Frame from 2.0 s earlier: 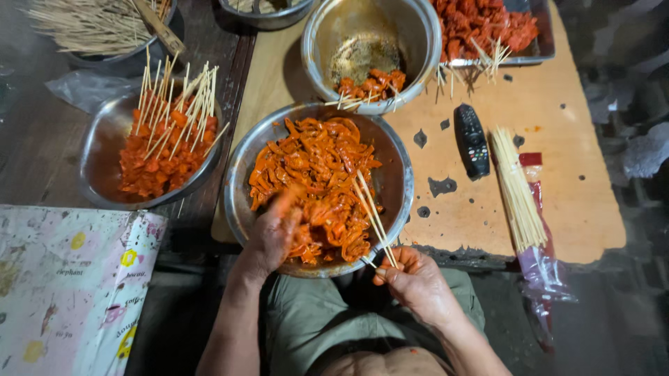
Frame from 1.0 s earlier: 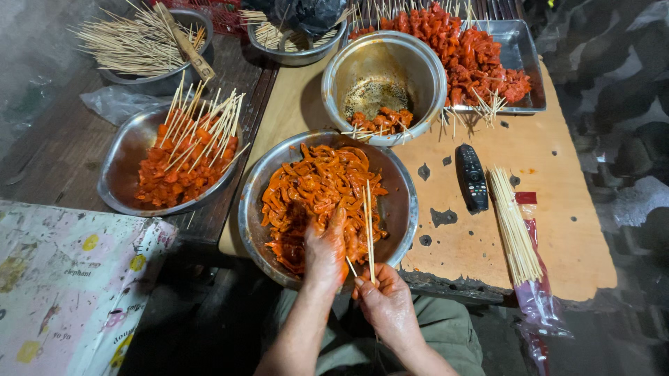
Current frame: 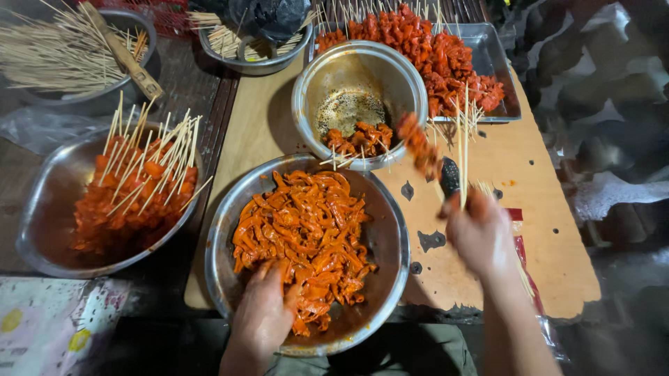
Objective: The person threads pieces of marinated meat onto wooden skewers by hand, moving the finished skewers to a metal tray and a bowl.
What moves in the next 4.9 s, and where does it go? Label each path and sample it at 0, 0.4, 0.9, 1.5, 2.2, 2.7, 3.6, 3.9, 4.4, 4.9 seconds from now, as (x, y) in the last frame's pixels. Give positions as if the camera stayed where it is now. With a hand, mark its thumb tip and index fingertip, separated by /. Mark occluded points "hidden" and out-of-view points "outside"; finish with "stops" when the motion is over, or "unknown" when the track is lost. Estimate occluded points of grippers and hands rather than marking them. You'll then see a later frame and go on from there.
wooden skewer loaded with marinated meat: (424, 157) (402, 124) (395, 128) stops
pair of wooden skewers: (463, 151) (424, 110) (458, 132) (402, 260) (353, 306) (347, 301) (377, 295) (397, 290) (411, 286) (408, 285)
left hand: (297, 283)/(281, 259) (285, 272)/(277, 254) (300, 188)/(292, 183) (316, 287)/(321, 277) (291, 275)/(291, 264) (297, 269)/(301, 250) (337, 274)/(334, 264) (336, 224)/(338, 216) (318, 280)/(324, 274) (276, 281)/(279, 266)
right hand: (451, 207)/(449, 217) (410, 129)/(409, 129) (445, 172)/(441, 167) (419, 318)/(403, 297) (379, 356)/(369, 345) (374, 350)/(365, 338) (399, 340)/(391, 331) (415, 334)/(408, 326) (427, 330)/(419, 321) (423, 330)/(416, 322)

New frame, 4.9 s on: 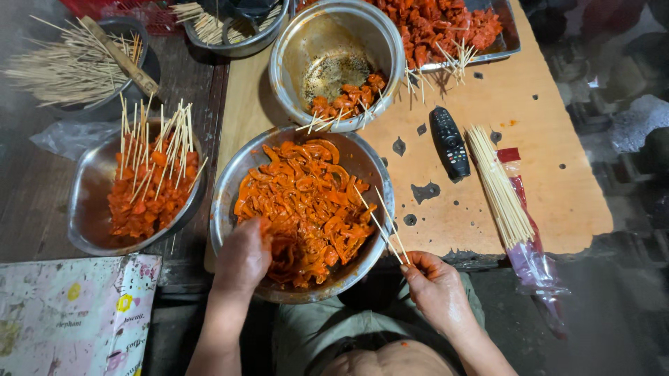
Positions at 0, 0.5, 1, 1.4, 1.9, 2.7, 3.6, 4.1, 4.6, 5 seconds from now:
pair of wooden skewers: (388, 230) (392, 229) (380, 234) (385, 230) (385, 230) (372, 237) (364, 243) (346, 244) (353, 255) (355, 243)
left hand: (262, 236)/(263, 223) (320, 210)/(321, 208) (302, 207)/(307, 200) (279, 202)/(281, 191) (327, 216)/(328, 216) (264, 204)/(265, 193) (302, 231)/(303, 232) (299, 202)/(303, 193) (306, 216)/(303, 208) (312, 212)/(305, 198)
right hand: (404, 268)/(398, 262) (409, 269)/(403, 263) (399, 272)/(393, 266) (402, 270)/(396, 265) (401, 271)/(396, 265) (393, 276)/(386, 270) (387, 281)/(381, 275) (379, 283)/(374, 275) (378, 292)/(374, 288) (377, 284)/(369, 278)

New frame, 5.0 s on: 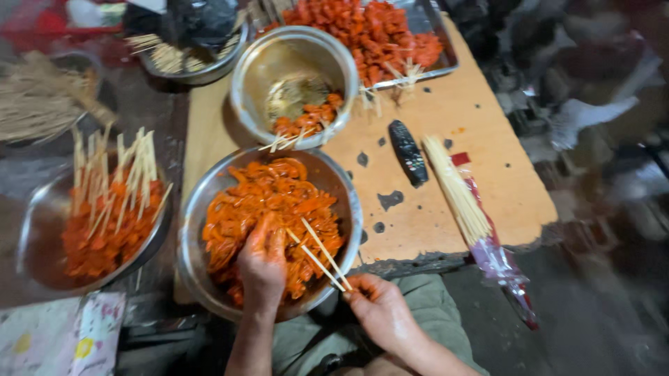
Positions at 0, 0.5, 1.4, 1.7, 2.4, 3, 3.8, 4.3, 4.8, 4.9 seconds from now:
pair of wooden skewers: (324, 259) (317, 269) (315, 270) (315, 281) (366, 228) (369, 223) (346, 241) (344, 241) (362, 227) (362, 228)
left hand: (278, 233)/(269, 219) (260, 231)/(267, 230) (261, 240)/(262, 229) (245, 242)/(249, 237) (290, 204)/(291, 205) (317, 217)/(322, 215) (286, 219)/(287, 217) (272, 215)/(271, 193) (294, 252)/(298, 254) (299, 254)/(301, 251)
right hand: (348, 297)/(341, 292) (347, 304)/(341, 298) (340, 307)/(333, 302) (345, 312)/(340, 308) (387, 267)/(380, 262) (386, 260)/(381, 257) (371, 279)/(364, 274) (368, 278)/(362, 273) (384, 266)/(376, 262) (383, 267)/(375, 262)

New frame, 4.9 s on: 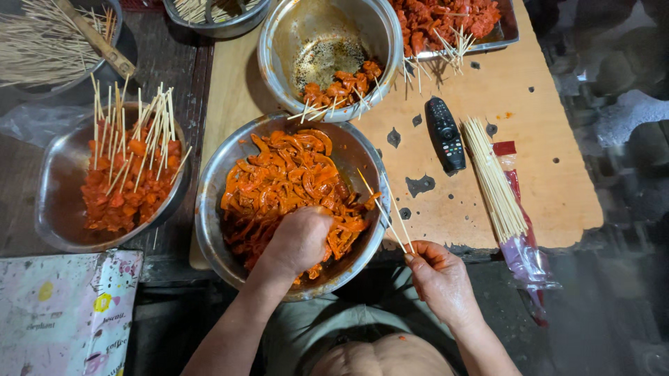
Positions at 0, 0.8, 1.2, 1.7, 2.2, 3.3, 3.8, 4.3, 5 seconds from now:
pair of wooden skewers: (392, 214) (383, 220) (379, 222) (360, 231) (360, 225) (350, 238) (348, 240) (350, 242) (355, 240)
left hand: (321, 234)/(324, 231) (307, 220)/(310, 220) (326, 237)/(327, 238) (304, 208)/(314, 198) (303, 203)/(309, 196) (292, 205)/(302, 191) (298, 205)/(308, 198) (307, 220)/(316, 198) (275, 187)/(294, 180)
right hand: (410, 258)/(402, 252) (403, 261)/(396, 257) (398, 265)/(392, 259) (385, 274)/(378, 268) (386, 267)/(377, 264) (375, 280)/(372, 276) (376, 283)/(373, 280) (370, 283)/(369, 281) (378, 283)/(375, 279)

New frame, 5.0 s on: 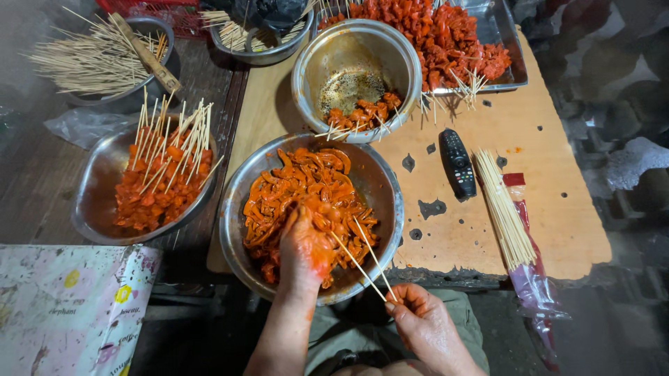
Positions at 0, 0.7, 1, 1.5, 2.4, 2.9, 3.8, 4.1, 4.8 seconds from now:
pair of wooden skewers: (369, 263) (375, 265) (373, 264) (352, 272) (410, 240) (383, 252) (386, 248) (378, 256) (379, 251)
curled piece of marinated meat: (311, 217) (307, 214) (316, 227) (317, 242) (400, 242) (373, 259) (374, 251) (367, 262) (367, 256)
curled piece of marinated meat: hidden hidden hidden hidden (364, 233) (330, 208) (341, 226) (328, 205) (322, 211)
left hand: (300, 205)/(317, 200) (306, 220)/(314, 208) (313, 228)/(322, 220) (315, 241)/(322, 235) (348, 240)/(360, 235) (331, 217)/(336, 212) (330, 220)/(349, 222) (327, 203)/(333, 193) (321, 218)/(329, 202)
right hand: (389, 307)/(387, 303) (399, 307)/(395, 300) (401, 305)/(398, 299) (371, 313)/(370, 310) (423, 281)/(419, 281) (404, 299)/(400, 292) (402, 291)/(397, 288) (398, 303)/(394, 298) (399, 297)/(395, 289)

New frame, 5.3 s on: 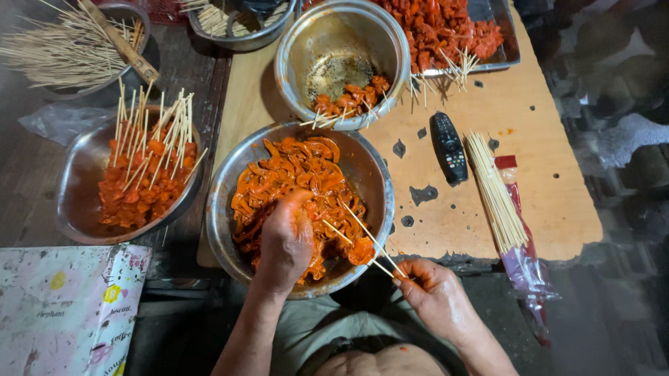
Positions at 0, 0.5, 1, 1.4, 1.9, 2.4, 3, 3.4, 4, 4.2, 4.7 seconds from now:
pair of wooden skewers: (370, 243) (366, 246) (347, 245) (388, 226) (402, 228) (400, 229) (387, 227) (367, 242) (365, 246) (360, 244) (357, 243)
curled piece of marinated meat: (361, 251) (359, 253) (342, 251) (379, 232) (393, 231) (391, 234) (377, 233) (359, 250) (354, 252) (350, 252) (349, 251)
curled piece of marinated meat: (306, 205) (315, 218) (328, 231) (367, 217) (383, 216) (380, 220) (367, 219) (347, 235) (343, 238) (339, 238) (337, 236)
strip of marinated meat: hidden hidden hidden hidden hidden hidden (294, 172) (291, 189) (298, 197) (299, 203) (305, 203)
left hand: (302, 215)/(307, 197) (309, 225)/(315, 208) (326, 236)/(338, 230) (305, 177)/(307, 164) (297, 185)/(297, 189) (325, 156)/(328, 157) (303, 173)/(305, 166) (297, 190)/(298, 184) (305, 201)/(308, 182) (309, 207)/(311, 193) (307, 209)/(310, 193)
right hand: (400, 283)/(397, 276) (399, 284)/(396, 279) (375, 284)/(372, 283) (407, 271)/(403, 266) (420, 270)/(416, 264) (418, 273)/(415, 268) (404, 272)/(400, 267) (391, 289)/(388, 285) (388, 291)/(385, 285) (383, 290)/(380, 285) (379, 287)/(377, 282)

